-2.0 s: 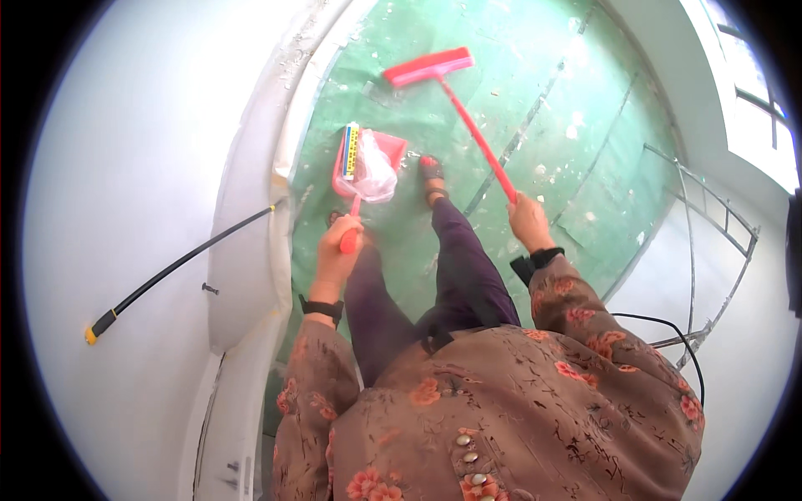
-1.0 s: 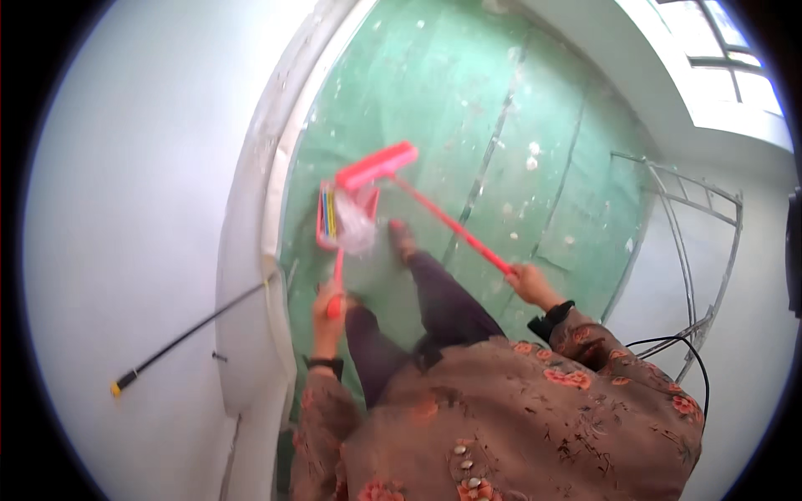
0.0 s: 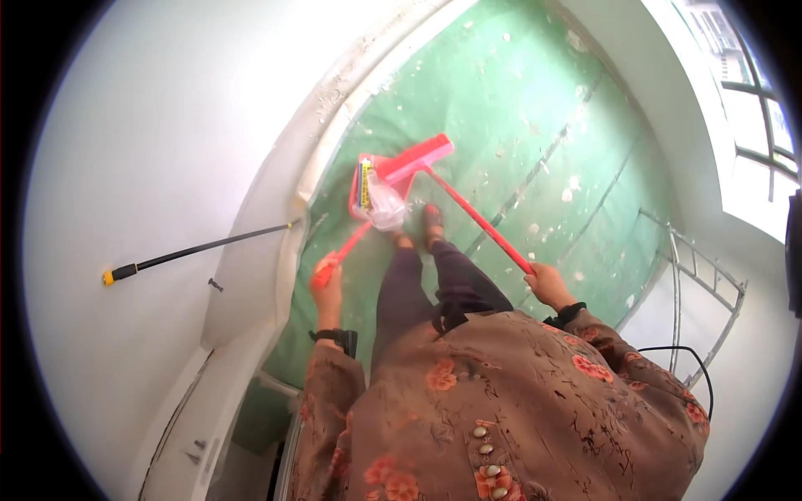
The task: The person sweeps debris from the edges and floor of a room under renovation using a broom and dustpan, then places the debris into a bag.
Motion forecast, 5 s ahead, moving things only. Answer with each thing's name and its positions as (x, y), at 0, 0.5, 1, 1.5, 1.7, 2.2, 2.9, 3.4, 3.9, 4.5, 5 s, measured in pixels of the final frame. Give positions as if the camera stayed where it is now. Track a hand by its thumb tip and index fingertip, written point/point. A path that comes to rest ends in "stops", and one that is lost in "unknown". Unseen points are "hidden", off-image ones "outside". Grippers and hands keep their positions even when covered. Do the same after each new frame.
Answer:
red broom: (451, 193) (390, 123) (381, 58) (419, 88) (422, 89) (423, 77) (267, 153) (331, 63) (347, 40) (354, 42) outside
red long-handled dustpan: (380, 197) (328, 181) (332, 175) (325, 174) (329, 180) (322, 203) (315, 194) (319, 172) (321, 157) (339, 130) (363, 41)
left hand: (338, 262)/(336, 258) (312, 270)/(310, 268) (331, 274)/(328, 273) (339, 283)/(334, 283) (345, 290)/(340, 290) (349, 304)/(344, 305) (370, 289)/(367, 291) (367, 266)/(363, 267) (362, 258)/(358, 257) (375, 224)/(371, 224) (373, 103)/(368, 103)
right hand: (527, 274)/(529, 267) (507, 168)/(507, 164) (455, 75)/(466, 81) (499, 95)/(513, 99) (504, 93)/(517, 97) (513, 71)/(525, 74) (308, 116)/(312, 115) (404, 9)/(407, 5) outside (399, 12)/(403, 11) outside

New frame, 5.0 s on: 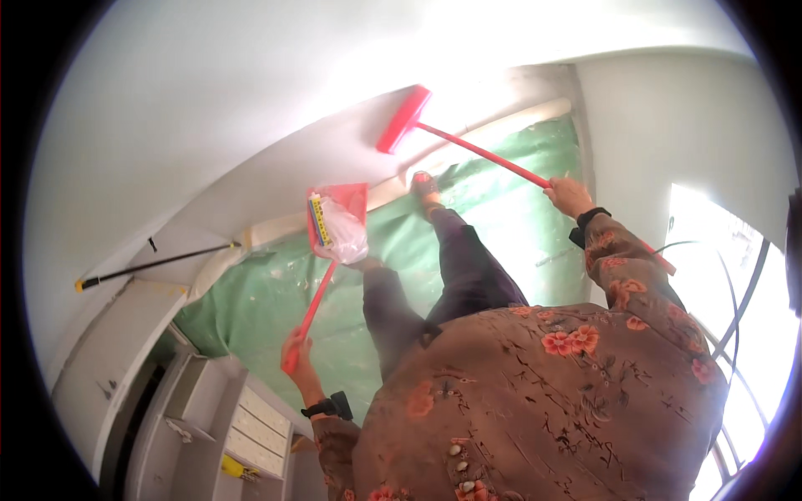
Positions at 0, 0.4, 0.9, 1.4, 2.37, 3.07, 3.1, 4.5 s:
red broom: (470, 147) (542, 179) (546, 254) (542, 274) (592, 153) (586, 161) (583, 155) (500, 194)
red long-handled dustpan: (336, 227) (392, 219) (416, 252) (412, 256) (434, 213) (435, 215) (435, 214) (407, 226)
left hand: (304, 339)/(300, 335) (328, 312)/(327, 306) (340, 317)/(340, 312) (341, 311)/(342, 305) (365, 291)/(367, 286) (367, 288)/(368, 282) (366, 287)/(367, 282) (337, 276)/(340, 272)
right hand: (548, 190)/(553, 188) (575, 262)/(573, 267) (546, 313)/(545, 322) (537, 343)/(532, 350) (572, 160)/(572, 161) (563, 175)/(562, 178) (562, 169)/(562, 171) (478, 235)/(480, 230)

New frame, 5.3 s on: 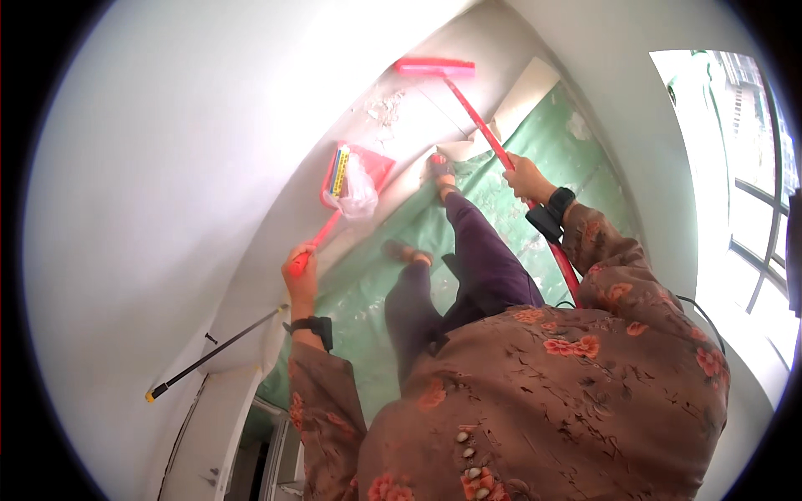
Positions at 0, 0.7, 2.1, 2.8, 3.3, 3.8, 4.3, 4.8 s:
red broom: (477, 120) (417, 189) (445, 138) (401, 164) (437, 166) (412, 215) (453, 190) (382, 231)
red long-handled dustpan: (355, 183) (354, 176) (338, 192) (334, 197) (337, 207) (338, 209) (335, 211) (331, 213)
left hand: (311, 252)/(311, 246) (325, 225)/(323, 219) (311, 254)/(310, 247) (305, 260)/(305, 255) (309, 267)/(309, 262) (310, 264)/(310, 258) (307, 269)/(308, 263) (308, 270)/(308, 265)
right hand: (507, 173)/(505, 165) (467, 250)/(460, 237) (496, 194)/(492, 182) (461, 205)/(453, 182) (492, 226)/(486, 217) (473, 268)/(466, 256) (490, 239)/(483, 230) (455, 280)/(445, 276)

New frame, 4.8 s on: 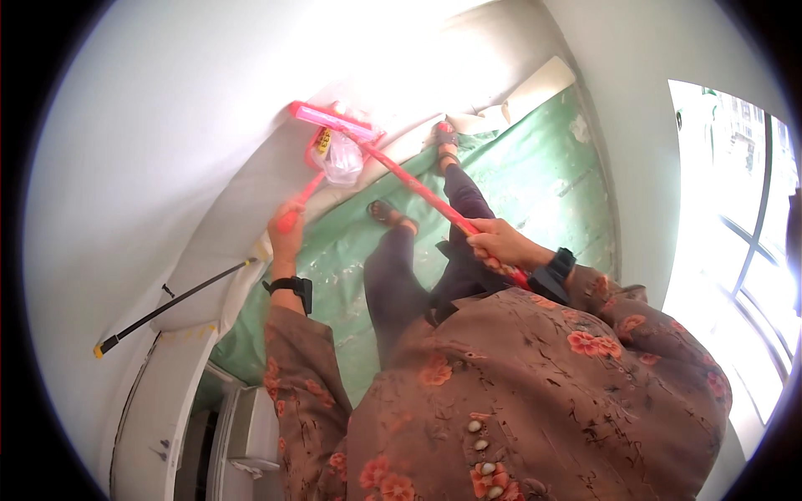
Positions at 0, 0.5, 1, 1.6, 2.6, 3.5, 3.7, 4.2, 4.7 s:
red broom: (401, 173) (402, 172) (389, 167) (443, 149) (414, 134) (277, 106) (276, 119) hidden hidden
red long-handled dustpan: (338, 150) (332, 155) (328, 158) (317, 180) (326, 298) (357, 369) (350, 377) (317, 403) (291, 435)
left hand: (299, 211)/(301, 205) (302, 220)/(302, 216) (300, 223)/(301, 217) (285, 273)/(283, 270) (367, 382)/(361, 383) (402, 393)/(397, 395) (397, 400)/(393, 400) (372, 420)/(367, 422) (328, 442)/(325, 444)
right hand: (475, 238)/(461, 233) (470, 232)/(459, 228) (460, 223)/(450, 220) (503, 209)/(492, 194) (419, 102)/(404, 106) (241, 51)/(236, 30) (212, 55)/(231, 57) (240, 264)/(244, 262) (224, 359)/(226, 354)

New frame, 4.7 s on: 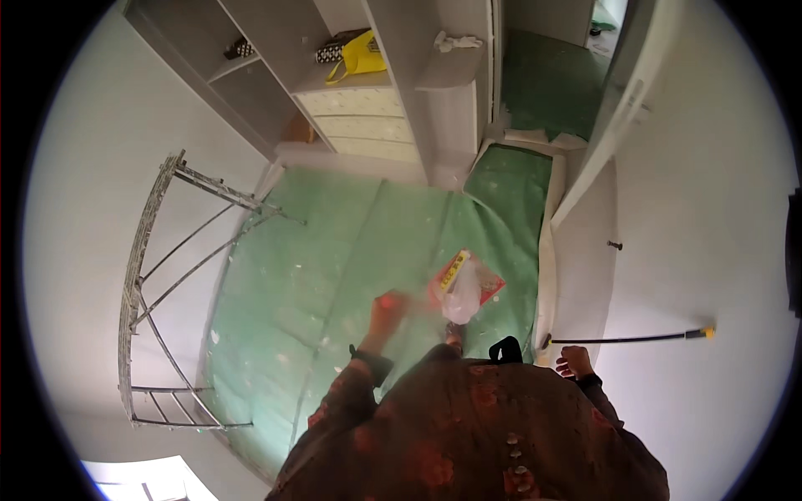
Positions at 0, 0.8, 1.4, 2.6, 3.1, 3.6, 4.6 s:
red long-handled dustpan: (461, 287) (504, 139) (523, 78) (563, 46) (564, 25) (581, 20) (613, 23)
left hand: (406, 302)/(409, 297) (454, 145)/(455, 141) (489, 77)/(492, 74) (537, 31)/(538, 30) (546, 18)/(546, 18) (562, 11)/(562, 11) (609, 20)/(609, 20)
right hand: (563, 348)/(560, 349) (570, 181)/(568, 181) (568, 129)/(568, 133) (587, 109)/(588, 116) (587, 64)/(588, 68) (592, 38)/(592, 42) (604, 20)/(604, 21)

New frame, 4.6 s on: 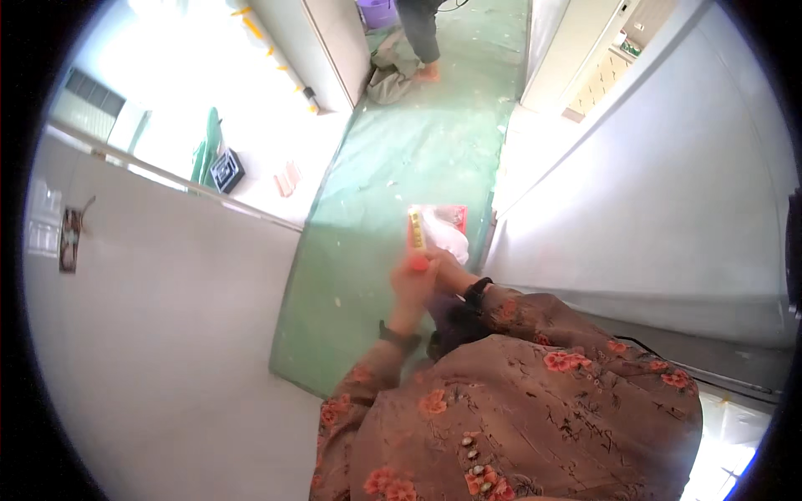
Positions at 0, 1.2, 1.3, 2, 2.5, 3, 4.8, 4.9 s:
red long-handled dustpan: (436, 234) (442, 95) (445, 88) (446, 96) (449, 106) (462, 94) (429, 142) (430, 142)
grey-green woven sack: (392, 69) (392, 69) (392, 69) (392, 69) (394, 74) (406, 67) (427, 153) (427, 151)
left hand: (437, 258)/(430, 254) (374, 65)/(373, 71) (381, 60)/(379, 66) (388, 64)/(388, 70) (390, 65)/(388, 70) (386, 76)/(388, 76) (408, 139)/(408, 140) (409, 138)/(408, 138)
right hand: (417, 266)/(412, 261) (450, 112)/(452, 110) (453, 106)/(455, 103) (454, 98)/(455, 97) (453, 104)/(454, 101) (461, 105)/(462, 102) (400, 188)/(403, 185) (400, 187)/(404, 184)

